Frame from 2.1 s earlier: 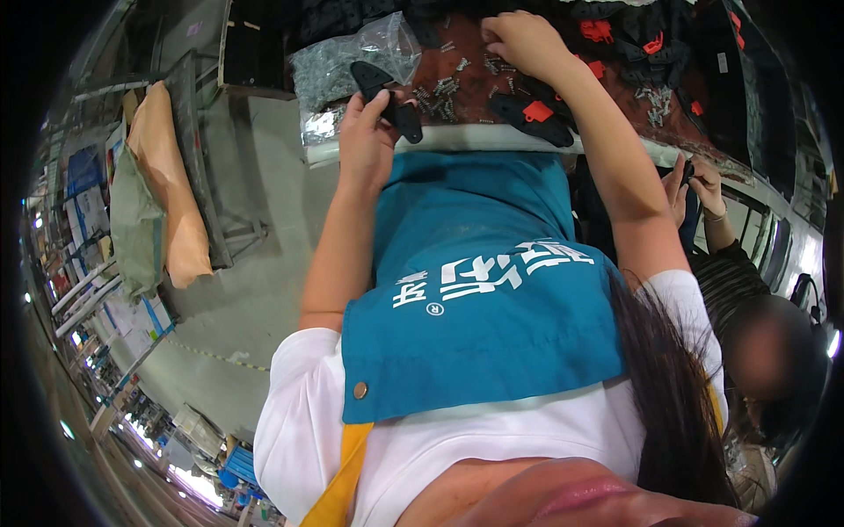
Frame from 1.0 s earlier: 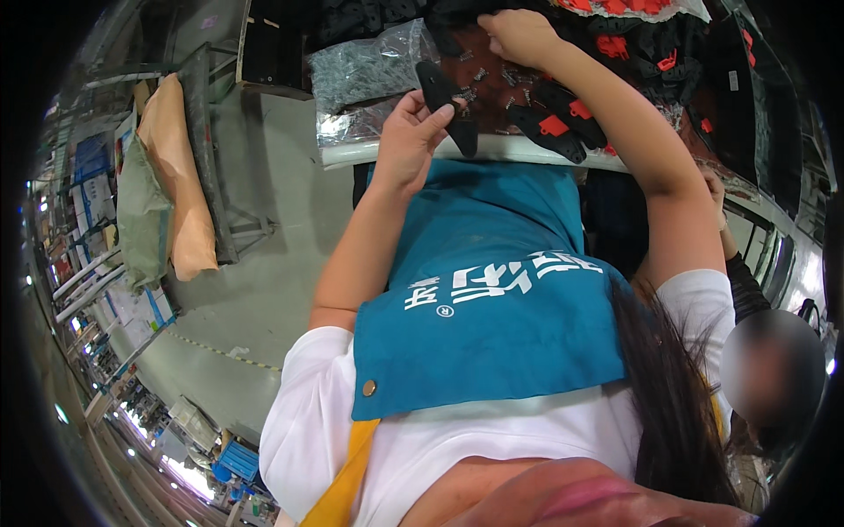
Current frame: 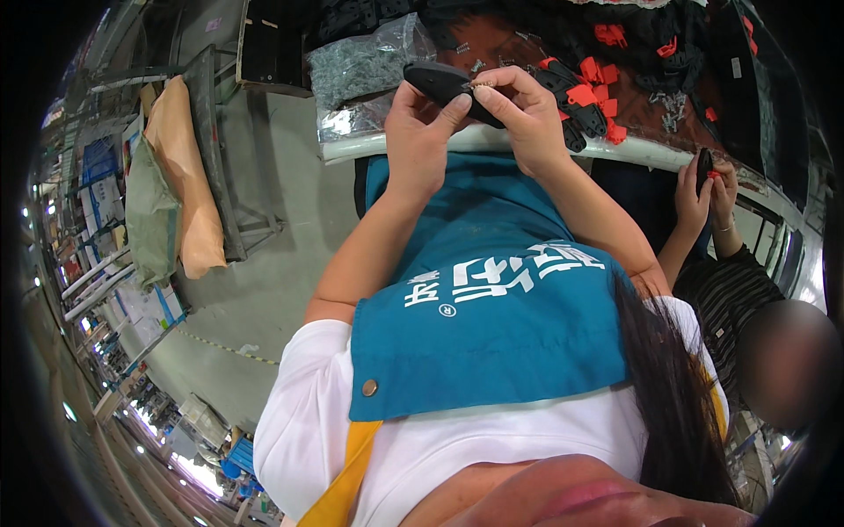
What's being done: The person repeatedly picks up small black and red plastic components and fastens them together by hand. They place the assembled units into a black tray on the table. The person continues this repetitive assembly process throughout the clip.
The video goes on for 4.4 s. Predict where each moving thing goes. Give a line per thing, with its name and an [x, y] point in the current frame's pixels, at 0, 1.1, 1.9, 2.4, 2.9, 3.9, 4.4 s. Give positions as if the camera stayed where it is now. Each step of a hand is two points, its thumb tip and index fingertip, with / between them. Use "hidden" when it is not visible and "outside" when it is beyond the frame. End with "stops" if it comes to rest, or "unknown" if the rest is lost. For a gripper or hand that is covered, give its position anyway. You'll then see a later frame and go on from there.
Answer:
black oval plastic base: [454, 91] [468, 95] [464, 92] [470, 95] [471, 102] [485, 107] [553, 120]
red plastic clip: hidden [619, 70] [494, 84] [502, 96] [501, 107] [502, 102] [562, 114]
small metal spring: [471, 87] [490, 90] hidden hidden hidden hidden hidden
left hand: [467, 98]/[452, 85] [473, 90]/[467, 78] [466, 91]/[455, 81] [477, 104]/[464, 87] [479, 110]/[468, 93] [501, 123]/[504, 112] [527, 144]/[532, 145]
right hand: [481, 92]/[479, 87] [611, 81]/[618, 66] [511, 96]/[500, 63] [512, 90]/[500, 77] [512, 103]/[507, 95] [507, 127]/[516, 87] [596, 118]/[626, 92]

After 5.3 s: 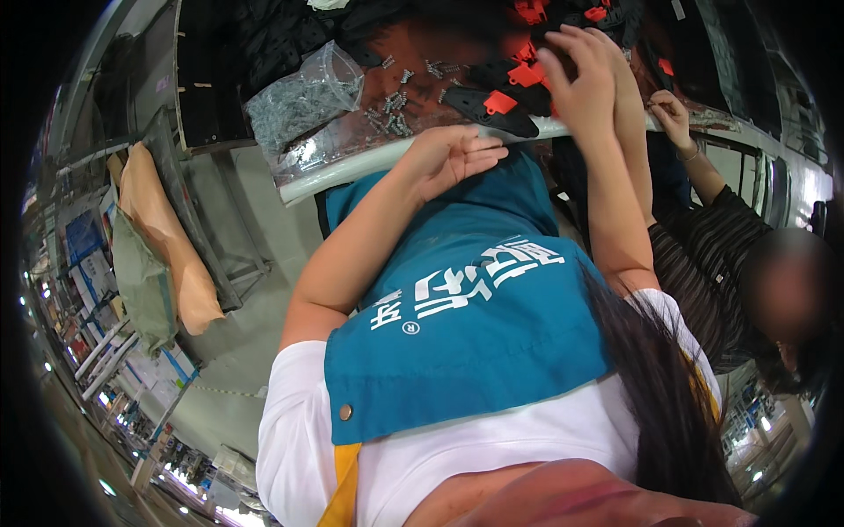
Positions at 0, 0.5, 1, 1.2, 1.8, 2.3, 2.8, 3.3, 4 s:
black oval plastic base: hidden hidden [406, 94] [334, 118] [342, 129] [364, 115] [380, 111] [412, 104] [391, 106]
small metal spring: hidden hidden hidden hidden hidden [381, 113] [396, 109] [401, 103] [409, 94]
left hand: [472, 127]/[489, 135] [392, 126]/[419, 116] [391, 108]/[402, 100] [338, 125]/[332, 123] [345, 135]/[340, 129] [359, 120]/[358, 115] [380, 117]/[375, 113] [418, 118]/[408, 107] [390, 106]/[391, 97]
right hand: [533, 57]/[544, 37] [504, 3]/outside [424, 82]/[420, 71] [434, 30]/[439, 25] [401, 53]/[398, 46] [394, 105]/[392, 101] [402, 103]/[401, 101] [427, 102]/[431, 100] [541, 50]/[541, 33]

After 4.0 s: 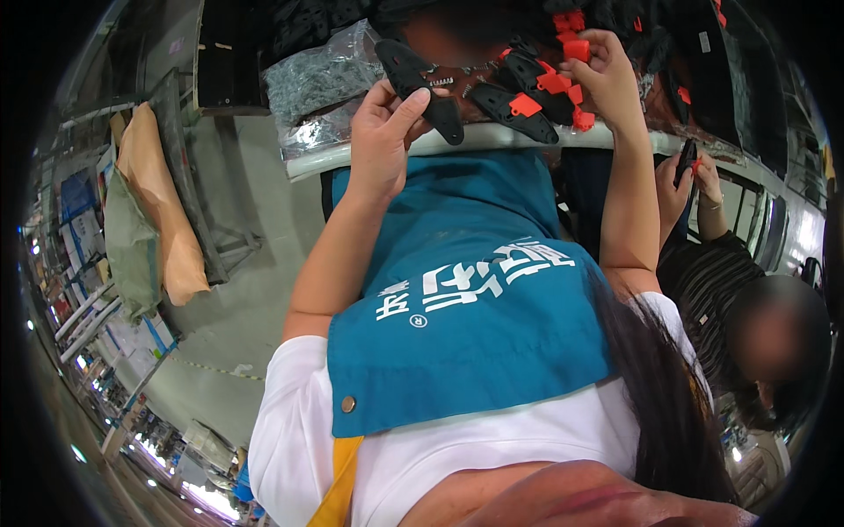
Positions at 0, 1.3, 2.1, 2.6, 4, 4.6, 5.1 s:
black oval plastic base: [419, 91] [440, 89] [438, 105] [526, 103] [520, 110] stops
black oval plastic base: hidden hidden hidden hidden hidden [399, 90] [401, 117]
red plastic clip: [576, 51] [474, 86] [457, 97] [538, 92] [532, 100] stops
left hand: [421, 91]/[421, 82] [449, 105]/[438, 88] [433, 104]/[457, 104] [490, 138]/[498, 137] [410, 45]/[421, 45] [387, 73]/[393, 72] [389, 111]/[395, 100]
right hand: [572, 60]/[575, 44] [483, 93]/[485, 90] [454, 129]/[464, 84] [523, 113]/[546, 77] [463, 22]/[468, 11] [439, 102]/[432, 81] [447, 117]/[447, 109]

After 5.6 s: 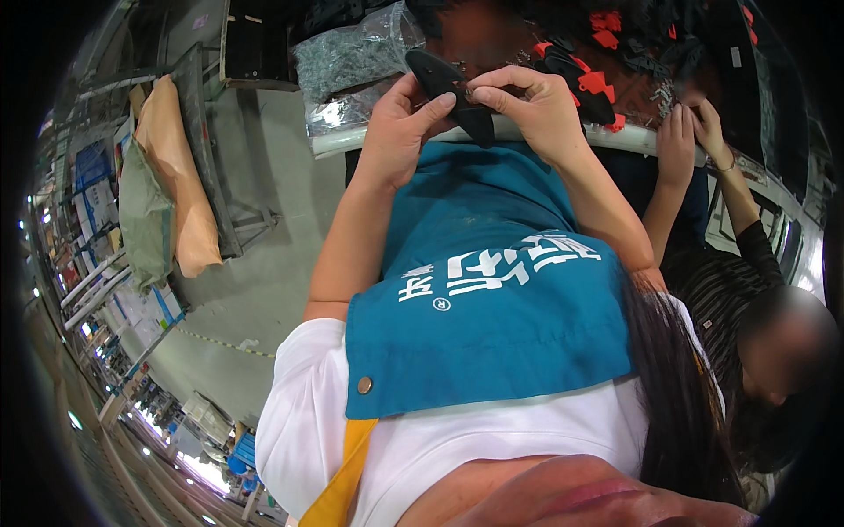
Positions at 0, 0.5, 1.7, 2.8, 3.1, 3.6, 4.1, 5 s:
black oval plastic base: [450, 96] [472, 87] [483, 73] [476, 64] [476, 71] [473, 74] [478, 74] [469, 81]
red plastic clip: hidden hidden [536, 67] [520, 62] [520, 68] [506, 62] [508, 64] [489, 73]
small metal spring: [468, 92] [489, 83] [506, 69] hidden hidden hidden hidden hidden
left hand: [449, 94]/[449, 77] [474, 89]/[470, 71] [485, 73]/[486, 58] [467, 66]/[468, 47] [465, 71]/[464, 50] [466, 75]/[470, 53] [480, 76]/[481, 68] [462, 74]/[480, 71]
right hand: [480, 93]/[474, 86] [518, 75]/[520, 63] [551, 72]/[546, 62] [524, 76]/[526, 65] [521, 80]/[527, 67] [507, 79]/[518, 66] [512, 75]/[518, 71] [482, 100]/[504, 60]

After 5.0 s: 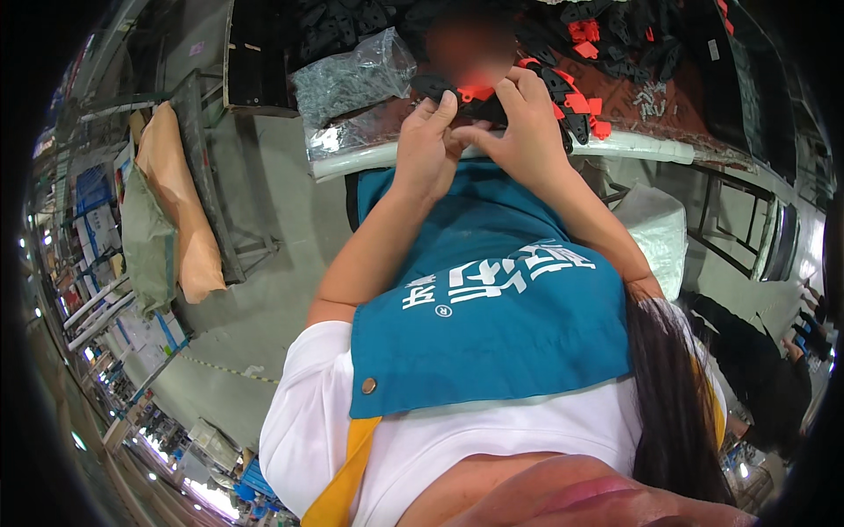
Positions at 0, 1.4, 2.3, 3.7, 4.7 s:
black oval plastic base: [458, 100] [540, 126] [522, 125] hidden hidden
red plastic clip: [476, 91] [543, 112] [531, 110] hidden hidden
stack of black and red assemblies: [564, 103] [564, 103] [553, 86] [761, 92] [730, 113]
stack of black and red assemblies: hidden [532, 113] [522, 114] [461, 37] [462, 36]
left hand: [451, 94]/[467, 90] [529, 116]/[539, 118] [525, 106]/[523, 104] [416, 29]/[463, 19] [417, 26]/[462, 17]
right hand: [471, 117]/[488, 78] [576, 110]/[599, 78] [533, 92]/[544, 88] [756, 81]/[748, 82] [730, 90]/[728, 108]

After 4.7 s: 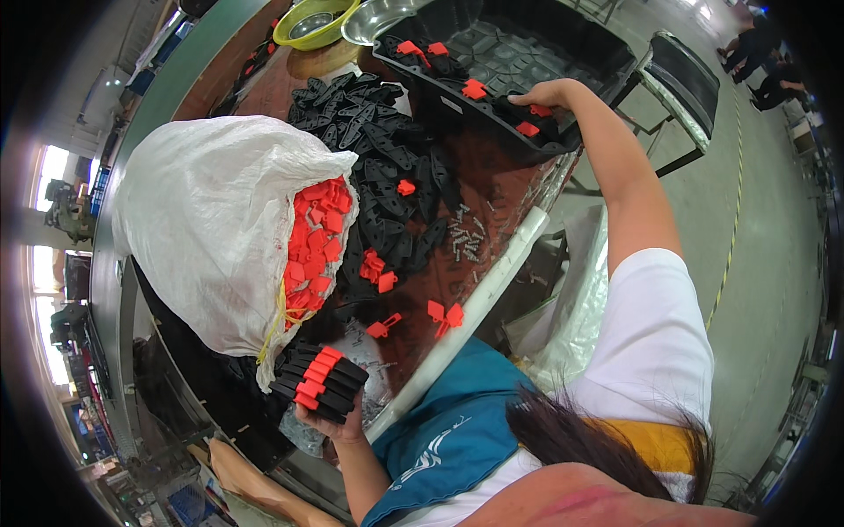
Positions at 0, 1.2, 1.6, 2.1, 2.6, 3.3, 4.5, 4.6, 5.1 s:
stack of black and red assemblies: [530, 116] [552, 146] hidden hidden hidden hidden hidden hidden hidden
stack of black and red assemblies: [319, 379] [388, 317] [477, 158] [525, 107] [522, 111] [520, 115] [532, 105] [534, 105] [525, 112]
left hand: [295, 409]/[309, 362] [346, 329]/[376, 280] [332, 347]/[325, 318] [298, 391]/[300, 374] [301, 391]/[304, 373] [303, 396]/[306, 379] [305, 396]/[309, 380] [307, 394]/[310, 377] [305, 403]/[308, 383]
right hand: [506, 100]/[530, 102] [386, 346]/[372, 274] [507, 130]/[465, 137] [520, 105]/[511, 103] [520, 102]/[512, 95] [516, 131]/[518, 94] [516, 96]/[528, 96] [515, 92]/[528, 101] [497, 61]/[514, 58]

